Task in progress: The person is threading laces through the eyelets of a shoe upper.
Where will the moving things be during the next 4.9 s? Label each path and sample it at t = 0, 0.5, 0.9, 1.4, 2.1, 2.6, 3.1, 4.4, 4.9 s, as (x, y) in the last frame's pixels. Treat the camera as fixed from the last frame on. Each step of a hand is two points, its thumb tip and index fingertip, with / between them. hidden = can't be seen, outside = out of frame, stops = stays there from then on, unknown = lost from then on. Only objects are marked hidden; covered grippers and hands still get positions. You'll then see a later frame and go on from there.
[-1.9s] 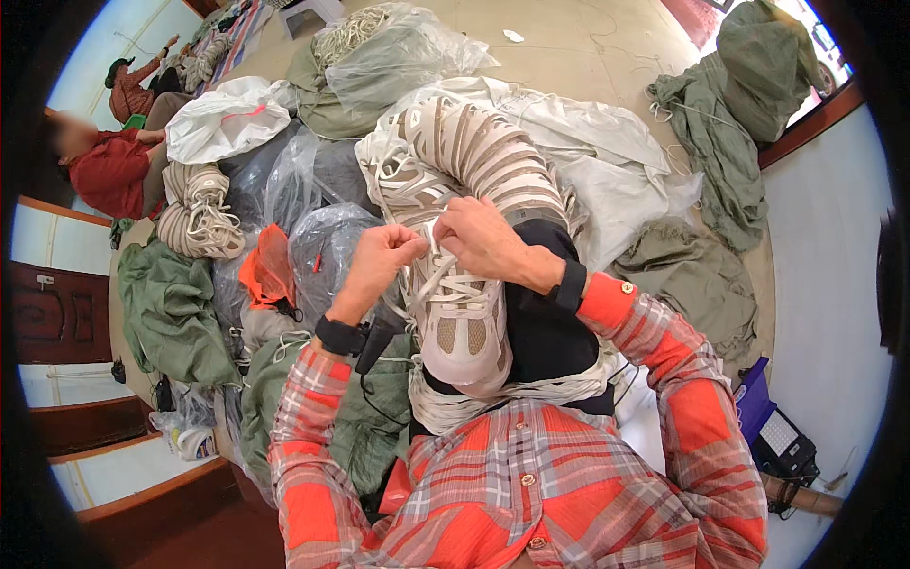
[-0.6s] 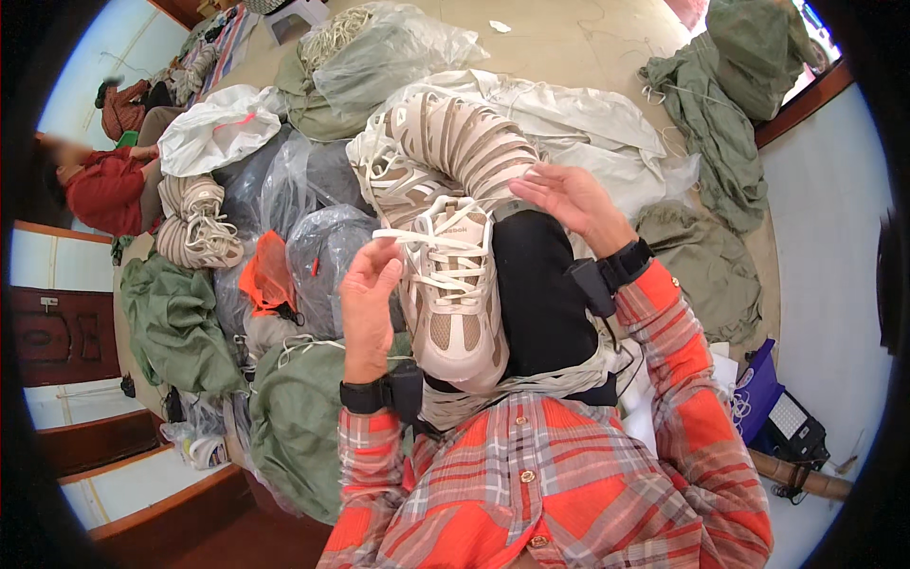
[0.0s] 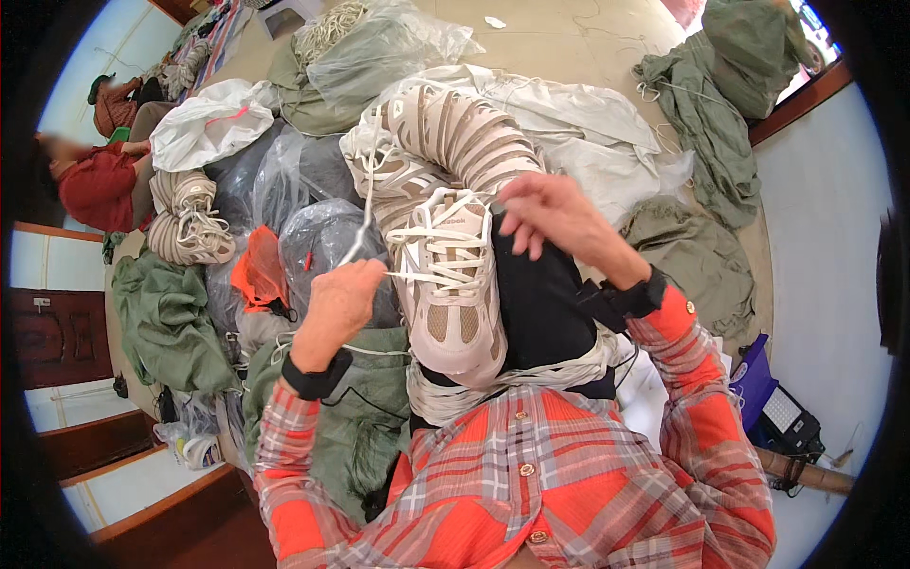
beige and white sneaker upper: (454, 299) (454, 299) (452, 300) (454, 298) (454, 293) (453, 301) (454, 290) (470, 307) (444, 305)
flat white shoelace: (387, 272) (349, 273) (330, 325) (310, 328) (303, 353) (435, 317) (436, 318) (446, 302) (424, 312)
left hand: (375, 281)/(376, 274) (285, 312)/(286, 320) (189, 416)/(189, 418) (135, 393)/(133, 390) (121, 399)/(127, 396) (362, 288)/(368, 295) (418, 284)/(413, 286) (430, 281)/(429, 298) (423, 301)/(422, 307)
right hand: (513, 203)/(502, 202) (437, 240)/(451, 261) (455, 262)/(471, 268) (458, 276)/(457, 259) (428, 323)/(434, 319) (450, 301)/(443, 293) (455, 306)/(445, 284) (451, 275)/(445, 286) (437, 308)/(436, 299)

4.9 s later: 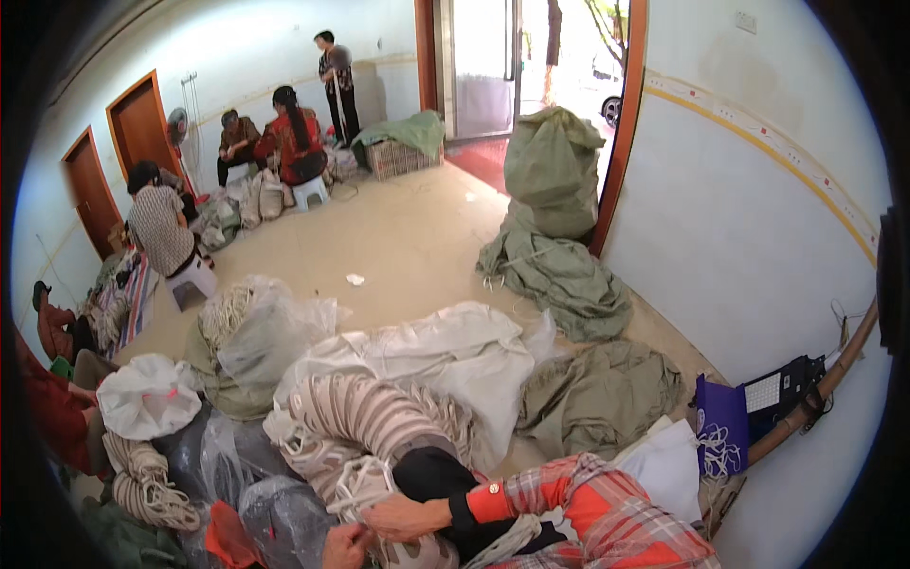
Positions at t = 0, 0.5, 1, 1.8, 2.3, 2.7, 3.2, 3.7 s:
flat white shoelace: (373, 538) (376, 496) (391, 481) (457, 477) (411, 503) stops
left hand: (367, 530)/(370, 534) (379, 519)/(370, 514) (333, 520)/(330, 521) (375, 519)/(356, 506) (364, 518)/(358, 504) (383, 502)/(381, 492) (380, 498)/(394, 500) (380, 502)/(379, 492)
right hand: (382, 533)/(379, 526) (416, 398)/(404, 406) (474, 365)/(462, 362) (562, 358)/(557, 351) (411, 491)/(411, 489) (414, 502)/(409, 497) stops

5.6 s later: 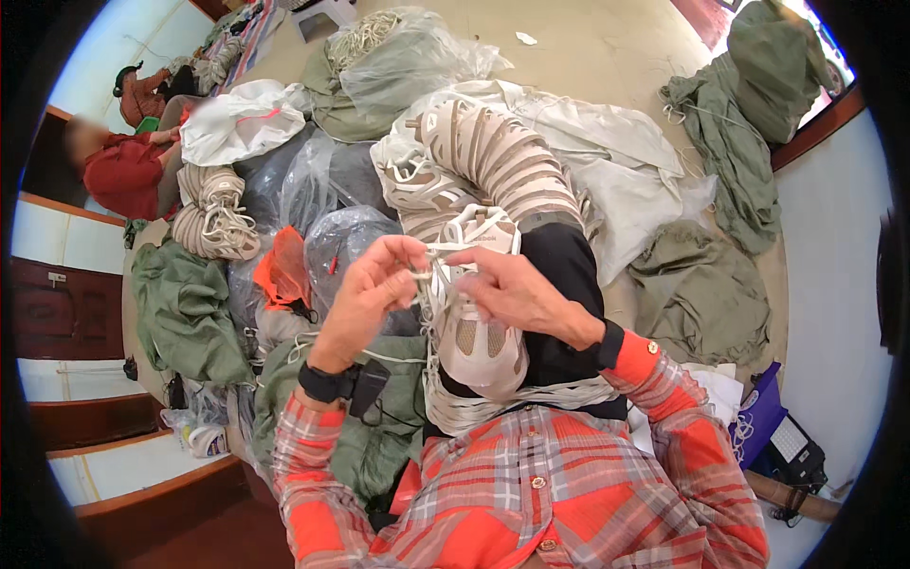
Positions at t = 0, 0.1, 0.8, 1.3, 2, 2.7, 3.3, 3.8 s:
beige and white sneaker upper: (481, 313) (476, 315) (467, 317) (484, 351) (482, 326) (486, 316) (478, 312) (477, 328)
flat white shoelace: (432, 289) (426, 289) (432, 284) (452, 299) (460, 298) (472, 290) (477, 272) (492, 272)
left hand: (413, 276)/(419, 255) (412, 282)/(418, 255) (420, 280)/(424, 283) (445, 287)/(430, 293) (458, 283)/(442, 305) (464, 273)/(461, 292) (430, 297)/(432, 307) (357, 288)/(357, 258)
right hand: (463, 278)/(455, 267) (445, 286)/(433, 278) (471, 265)/(473, 260) (486, 307)/(463, 289) (490, 310)/(463, 287) (479, 282)/(475, 283) (599, 216)/(605, 224) (688, 192)/(682, 185)

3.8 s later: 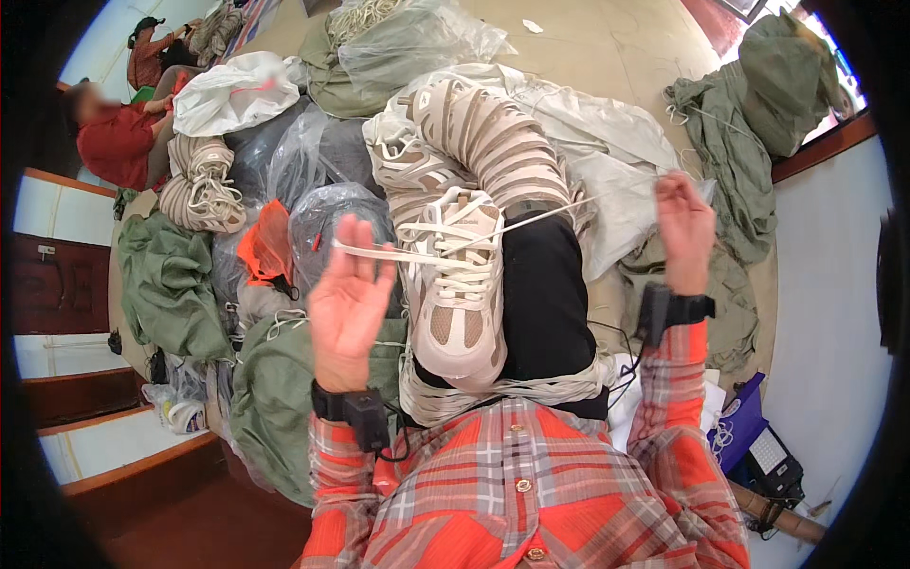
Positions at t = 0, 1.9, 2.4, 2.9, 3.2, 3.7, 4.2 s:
flat white shoelace: (476, 242) (686, 245) hidden (274, 295) (442, 248) (461, 258) (468, 244)
left hand: (332, 250)/(337, 220) (579, 279)/(575, 265) unknown

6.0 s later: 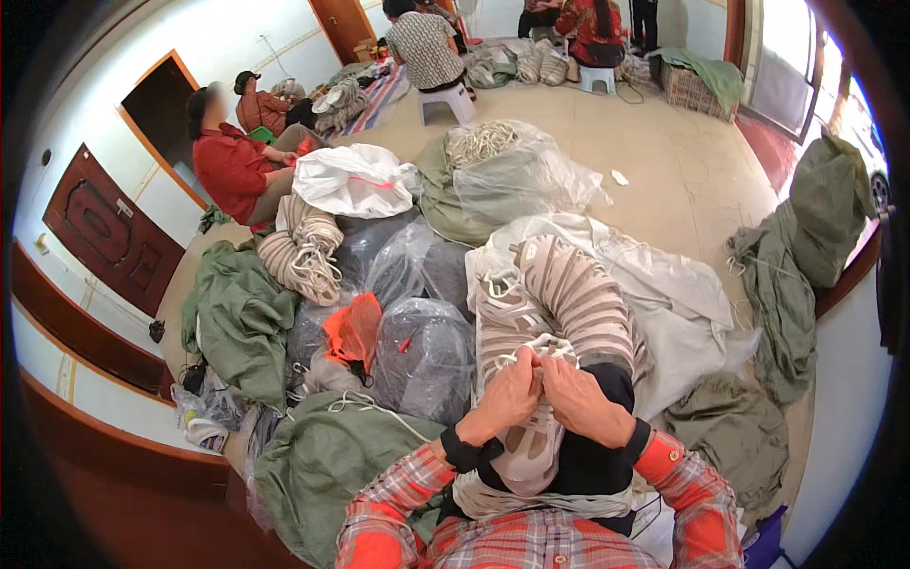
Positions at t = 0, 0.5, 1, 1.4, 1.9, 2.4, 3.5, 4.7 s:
beige and white sneaker upper: (530, 427) (531, 405) (536, 418) (538, 412) (538, 412) (539, 415) (536, 411) (527, 421)
flat white shoelace: (539, 373) (543, 367) (533, 375) (576, 394) (582, 392) (626, 404) (625, 403) (613, 412)
left hand: (536, 376)/(532, 358) (531, 371)/(527, 355) (530, 377)/(529, 364) (520, 406)/(515, 413) (504, 393)/(510, 386) (524, 373)/(522, 366) (543, 380)/(545, 366) (559, 380)/(557, 378)
right hand: (558, 396)/(542, 366) (573, 374)/(577, 351) (559, 395)/(550, 366) (667, 436)/(661, 419) (666, 415)/(678, 428) (781, 421)/(782, 412) (567, 390)/(571, 382) (569, 405)/(571, 369)

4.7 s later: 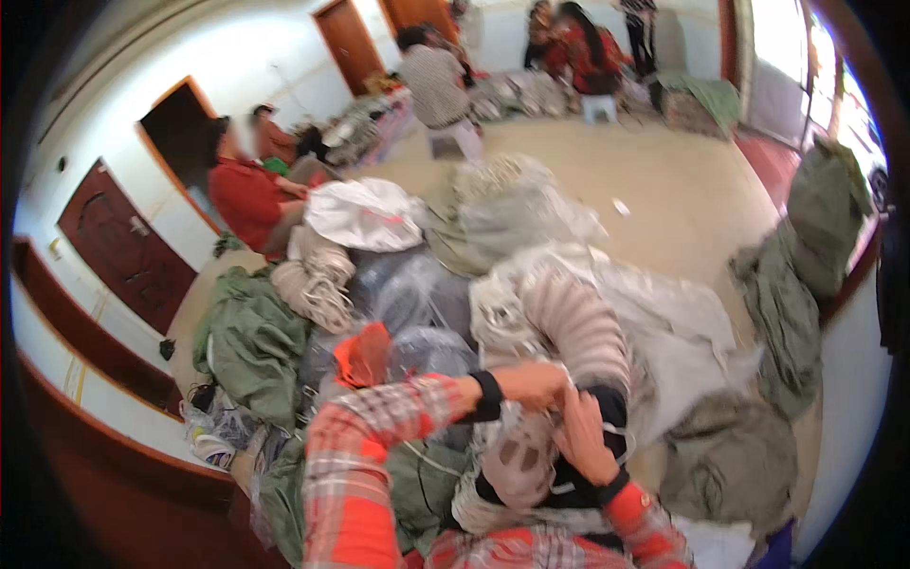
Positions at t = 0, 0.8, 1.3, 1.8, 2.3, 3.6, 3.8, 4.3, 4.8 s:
flat white shoelace: (604, 428) (597, 428) (614, 424) (537, 404) (571, 408) (477, 367) (446, 356) (427, 354) (426, 391)
left hand: (552, 400)/(551, 398) (532, 405)/(532, 404) (546, 398)/(546, 392) (493, 338)/(488, 337) (544, 382)/(546, 364) (363, 314)/(361, 312) (324, 283)/(321, 283) (307, 311)/(309, 305) (353, 350)/(347, 349)
right hand: (562, 422)/(562, 389) (545, 422)/(546, 394) (564, 405)/(568, 393) (547, 420)/(559, 418) (591, 416)/(591, 416) (563, 397)/(560, 392) (535, 390)/(533, 384) (525, 386)/(533, 392) (483, 428)/(494, 430)

